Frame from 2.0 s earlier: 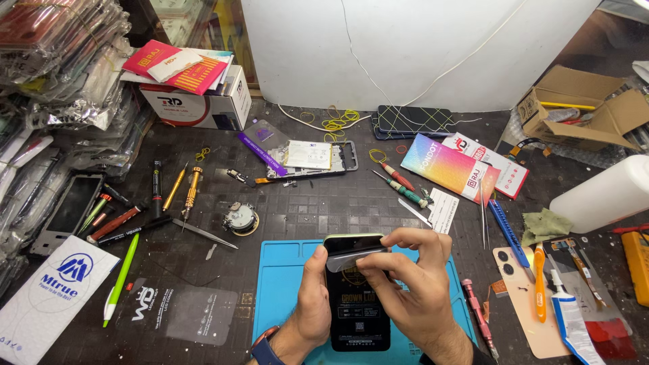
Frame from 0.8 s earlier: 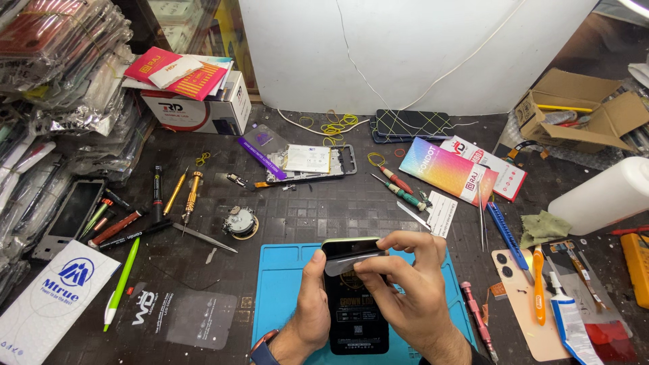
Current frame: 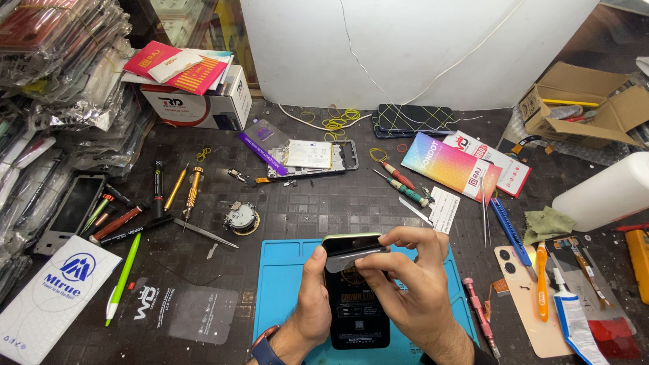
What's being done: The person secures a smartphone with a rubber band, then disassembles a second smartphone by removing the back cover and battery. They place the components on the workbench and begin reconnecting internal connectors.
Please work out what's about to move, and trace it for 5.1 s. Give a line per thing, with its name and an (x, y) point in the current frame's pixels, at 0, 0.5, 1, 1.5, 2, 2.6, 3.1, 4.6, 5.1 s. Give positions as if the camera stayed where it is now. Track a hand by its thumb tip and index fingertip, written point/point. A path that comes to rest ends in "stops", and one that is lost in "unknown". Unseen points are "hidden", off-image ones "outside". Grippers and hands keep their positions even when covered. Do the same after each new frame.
left hand: (319, 248)/(364, 247) (318, 249)/(364, 248) (325, 253)/(373, 266) (329, 261)/(370, 263) (331, 262)/(368, 264) (327, 264)/(363, 262) stops
right hand: (360, 271)/(362, 261) (361, 268)/(362, 261) (366, 265)/(374, 241) (367, 264)/(374, 242) (366, 269)/(373, 261) (364, 275)/(372, 268) stops

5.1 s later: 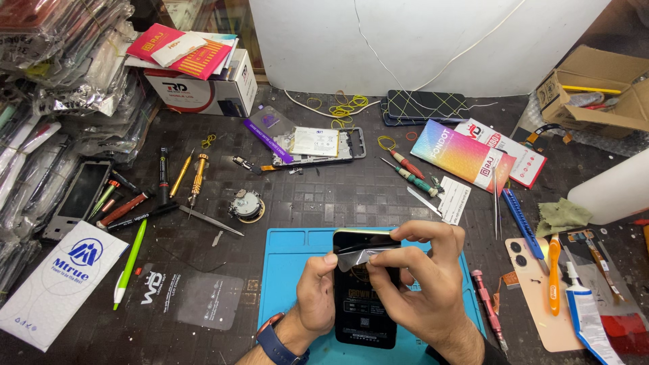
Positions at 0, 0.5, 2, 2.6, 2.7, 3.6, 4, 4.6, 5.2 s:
smartphone with gold-printed screen and pale green frame: (364, 289) (364, 286) (318, 238) (344, 247) (345, 249) (360, 222) (364, 220) (364, 222) (324, 233)
left hand: (329, 256)/(366, 253) (323, 243)/(373, 247) (272, 217)/(305, 199) (341, 261)/(342, 235) (341, 261)/(342, 236) (307, 223)/(311, 207) (299, 218)/(319, 201) (296, 207)/(325, 207) (262, 213)/(297, 182)
right hand: (370, 265)/(379, 260) (376, 260)/(373, 234) (363, 269)/(364, 249) (367, 274)/(358, 252) (367, 273)/(362, 258) (404, 241)/(405, 217) (412, 234)/(410, 210) (432, 205)/(406, 190) (378, 257)/(362, 242)

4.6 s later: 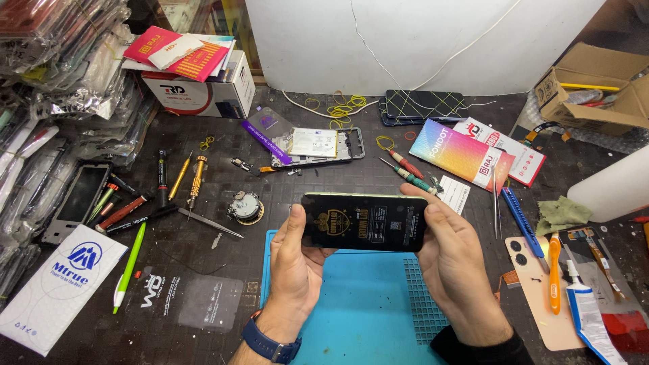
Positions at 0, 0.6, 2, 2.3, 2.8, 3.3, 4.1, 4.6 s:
smartphone with gold-printed screen and pale green frame: (363, 222) (323, 234) (354, 275) (358, 281) (362, 293) (362, 307) (350, 274) (358, 284)
left hand: (295, 207)/(324, 207) (261, 215)/(296, 183) (317, 225)/(377, 218) (326, 257)/(391, 239) (338, 327)/(389, 260) (334, 341)/(388, 274) (312, 261)/(367, 224) (319, 230)/(378, 228)
right hand: (431, 204)/(406, 189) (378, 257)/(362, 242) (399, 235)/(395, 216) (387, 256)/(389, 240) (387, 282)/(400, 279) (386, 295)/(410, 280) (393, 250)/(400, 238) (382, 243)/(379, 220)

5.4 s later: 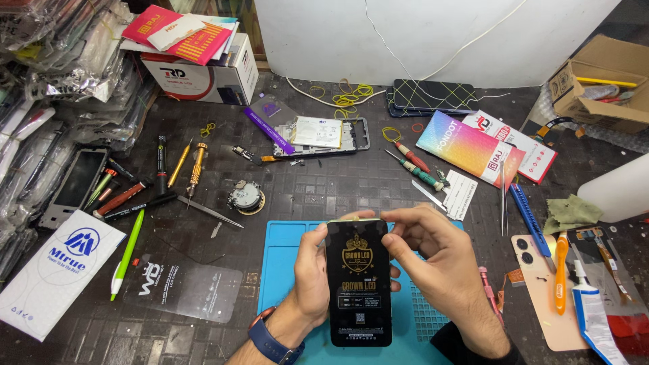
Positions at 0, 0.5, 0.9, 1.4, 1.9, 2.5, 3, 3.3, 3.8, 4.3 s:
smartphone with gold-printed screen and pale green frame: (359, 283) (360, 284) (360, 280) (357, 276) (359, 279) (360, 280) (358, 285) (359, 298) stops
left hand: (324, 222)/(375, 214) (325, 223)/(376, 213) (325, 222)/(374, 211) (319, 223)/(370, 210) (322, 224)/(373, 213) (321, 223)/(374, 214) (331, 224)/(385, 230) (364, 248)/(388, 246) stops
right hand: (387, 240)/(384, 218) (391, 243)/(388, 221) (378, 266)/(382, 216) (372, 283)/(385, 210) (375, 270)/(385, 214) (383, 251)/(384, 214) (399, 239)/(385, 216) (391, 259)/(387, 227) (387, 265)/(386, 233) (385, 267)/(385, 234)

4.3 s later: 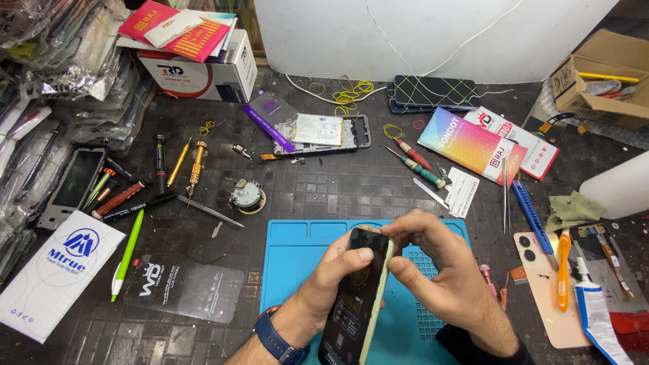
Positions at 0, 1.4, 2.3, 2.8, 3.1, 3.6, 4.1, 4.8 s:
smartphone with gold-printed screen and pale green frame: (357, 298) (359, 291) (353, 256) (420, 263) (387, 303) (377, 296) (371, 293) (374, 301)
left hand: (367, 246)/(386, 241) (365, 248)/(385, 242) (332, 219)/(333, 216) (384, 273)/(404, 256) (396, 292)/(427, 289) (380, 261)/(416, 268) (368, 249)/(406, 254) (376, 259)/(413, 269)
right hand: (388, 266)/(387, 232) (385, 264)/(383, 231) (383, 295)/(383, 254) (443, 217)/(431, 214) (385, 265)/(384, 270) (419, 214)/(393, 229) (424, 207)/(412, 217) (427, 206)/(417, 211)

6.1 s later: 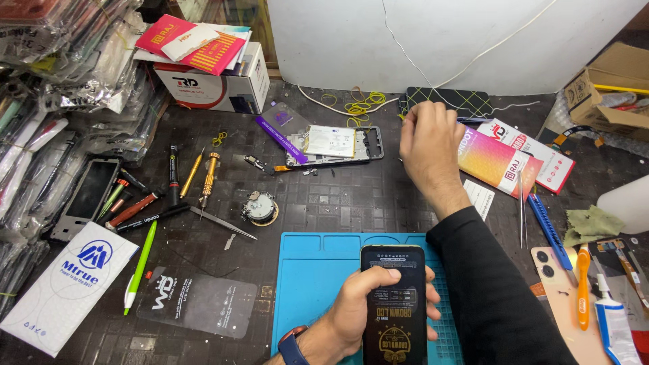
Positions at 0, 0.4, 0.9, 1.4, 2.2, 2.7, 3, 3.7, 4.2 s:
smartphone with gold-printed screen and pale green frame: (393, 307) (385, 303) (381, 300) (381, 303) (385, 313) (399, 327) (390, 343) (384, 301) (392, 336)
yellow rubber band: hidden (409, 220) (411, 245) (466, 207) (412, 245) (434, 224) (439, 237) (447, 260) (386, 289)
yellow rubber band: hidden (411, 229) (427, 255) (436, 263) (436, 263) (436, 263) (436, 263) (436, 263) hidden
left hand: (394, 271)/(432, 278) (383, 258)/(420, 278) (380, 256)/(415, 270) (382, 260)/(416, 267) (385, 268)/(421, 276) (410, 291)/(438, 314) (410, 279)/(438, 313) (375, 264)/(413, 246) (414, 297)/(431, 300)
right hand: (406, 123)/(412, 120) (414, 218)/(413, 218) (413, 241)/(408, 250) (473, 201)/(459, 215) (422, 235)/(409, 250) (466, 254)/(439, 205) (396, 298)/(365, 268) (524, 221)/(526, 259) (388, 256)/(396, 253)

